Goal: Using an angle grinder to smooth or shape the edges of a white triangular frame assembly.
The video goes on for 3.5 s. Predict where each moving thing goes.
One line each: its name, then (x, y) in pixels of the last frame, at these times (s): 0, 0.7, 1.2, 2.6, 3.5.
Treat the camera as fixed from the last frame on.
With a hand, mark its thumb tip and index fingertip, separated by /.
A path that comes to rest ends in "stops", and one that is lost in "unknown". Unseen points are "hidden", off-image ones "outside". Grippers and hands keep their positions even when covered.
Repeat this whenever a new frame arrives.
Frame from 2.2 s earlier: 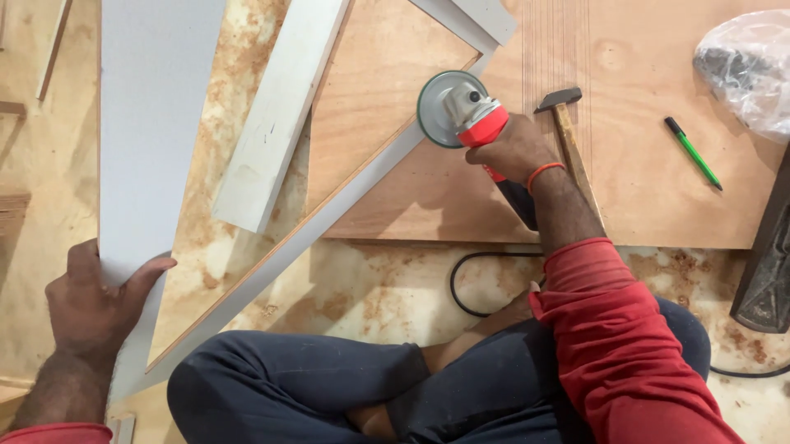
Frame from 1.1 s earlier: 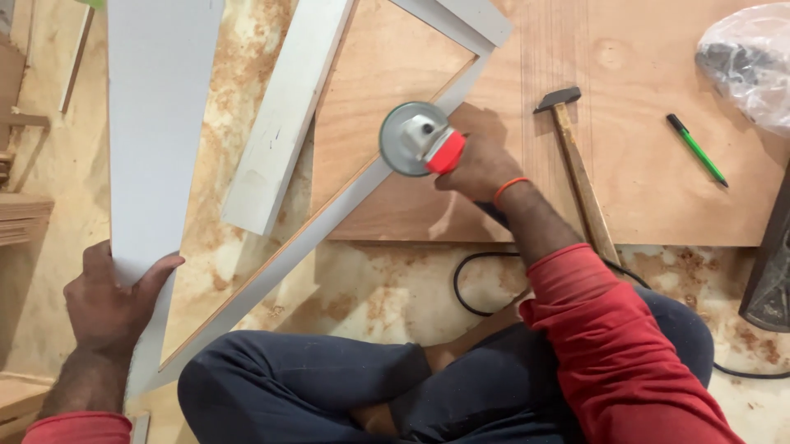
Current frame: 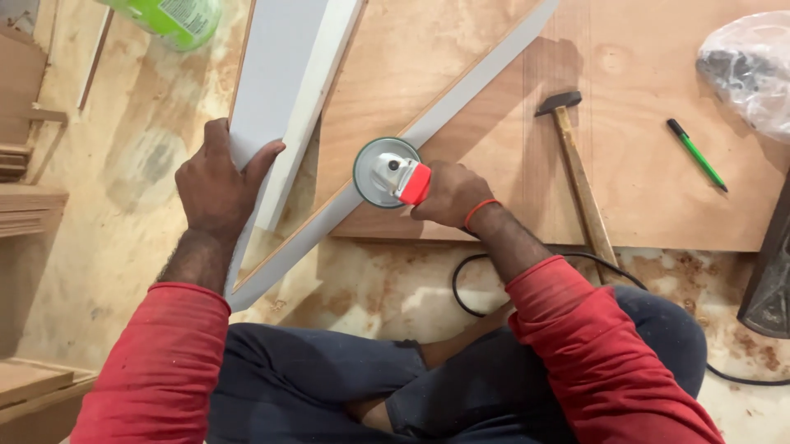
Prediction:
red and black angle grinder: (417, 184) (437, 153) (405, 186) (679, 154) (690, 149)
white triangular wooden frame: (272, 74) (353, 28) (450, 94) (306, 20) (326, 5)
left hand: (282, 147)/(230, 129) (376, 40)/(327, 18) (395, 5)/(368, 29) (294, 156)/(244, 136) outside
right hand: (417, 213)/(426, 188) (431, 186)/(443, 166) (406, 214)/(415, 189) (672, 137)/(673, 133) (696, 129)/(688, 130)

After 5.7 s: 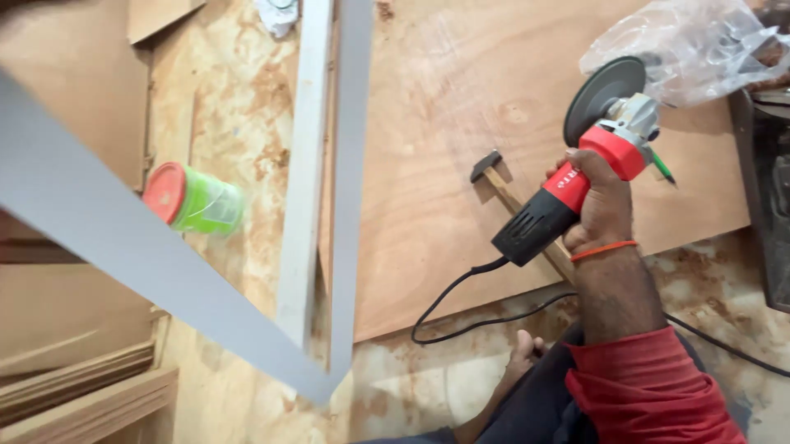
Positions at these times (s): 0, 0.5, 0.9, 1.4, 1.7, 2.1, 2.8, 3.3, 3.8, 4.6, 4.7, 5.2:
red and black angle grinder: (580, 170) (577, 179) (551, 190) (513, 223) (387, 273) outside outside outside outside outside outside (61, 413)
white triangular wooden frame: (136, 253) (165, 258) (188, 262) (217, 268) (156, 312) (42, 399) outside outside outside outside outside (39, 411)
right hand: (572, 154)/(572, 154) (573, 164)/(570, 163) (547, 171)/(544, 173) (507, 208)/(510, 199) (374, 268)/(370, 238) outside/(59, 438) outside outside outside outside outside outside/(92, 411)

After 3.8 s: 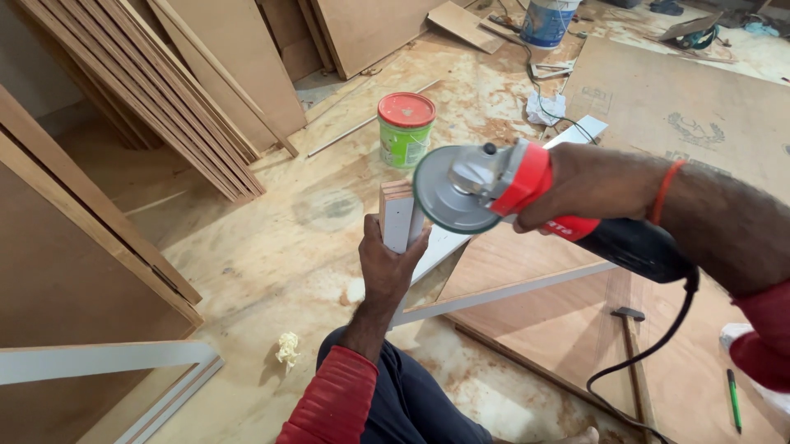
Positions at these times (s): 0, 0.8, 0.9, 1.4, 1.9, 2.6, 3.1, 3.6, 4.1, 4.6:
red and black angle grinder: (533, 195) (564, 201) (569, 202) (603, 230) (572, 226) (611, 257) (536, 204) (566, 217) (593, 254) (572, 253)
white triangular wooden frame: (400, 220) (426, 202) (430, 201) (487, 205) (442, 205) (509, 207) (397, 231) (419, 205) (463, 215) (553, 229)
left hand: (429, 231)/(397, 224) (426, 236)/(394, 231) (428, 238)/(396, 231) (428, 239)/(396, 223) (426, 241)/(389, 216) (428, 237)/(391, 210) (429, 241)/(393, 213) (430, 244)/(389, 215) (417, 249)/(377, 216) (423, 249)/(391, 215)
right hand: (510, 227)/(530, 218) (546, 230)/(561, 231) (553, 231)/(558, 225) (584, 255)/(581, 240) (557, 248)/(551, 233) (596, 269)/(592, 256) (532, 237)/(546, 217) (564, 252)/(573, 238) (580, 274)/(576, 254) (567, 283)/(562, 268)

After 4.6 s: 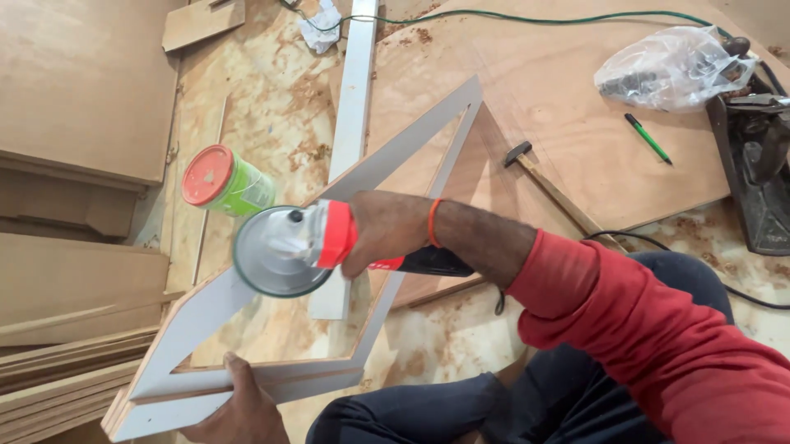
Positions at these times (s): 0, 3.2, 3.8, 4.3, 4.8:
red and black angle grinder: (338, 237) (447, 157) (591, 110) (601, 124) (608, 135)
white triangular wooden frame: (343, 189) hidden hidden (298, 178) (344, 164)
right hand: (353, 276)/(349, 252) (439, 167)/(431, 155) (611, 82)/(592, 85) (627, 98)/(608, 95) (634, 111)/(622, 94)

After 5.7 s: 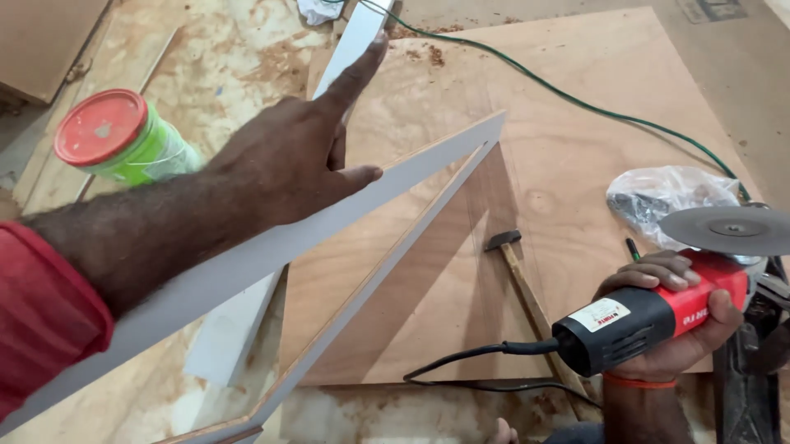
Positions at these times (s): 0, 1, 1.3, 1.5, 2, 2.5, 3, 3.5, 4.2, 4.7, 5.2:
red and black angle grinder: (676, 302) (672, 306) (674, 304) (672, 303) (671, 301) (671, 299) (671, 301) (660, 297) (657, 303) (659, 307) (671, 311)
white triangular wooden frame: (265, 253) (265, 253) (265, 253) (265, 253) (265, 253) (265, 253) (265, 253) (265, 253) (280, 267) (293, 313) (185, 282)
left hand: (373, 176)/(376, 30) (361, 161)/(402, 26) (362, 166)/(395, 35) (364, 165)/(389, 35) (359, 164)/(397, 27) (290, 41)/(240, 4) (365, 146)/(411, 4) (372, 125)/(417, 32) (317, 250)/(354, 194) (296, 314)/(322, 225) outside/(70, 339)
right hand: (719, 298)/(691, 291) (710, 300)/(681, 294) (711, 299)/(683, 291) (709, 298)/(681, 290) (706, 297)/(679, 286) (711, 296)/(681, 280) (714, 297)/(684, 278) (695, 296)/(669, 288) (704, 296)/(669, 277) (702, 303)/(672, 282) (717, 305)/(685, 286)

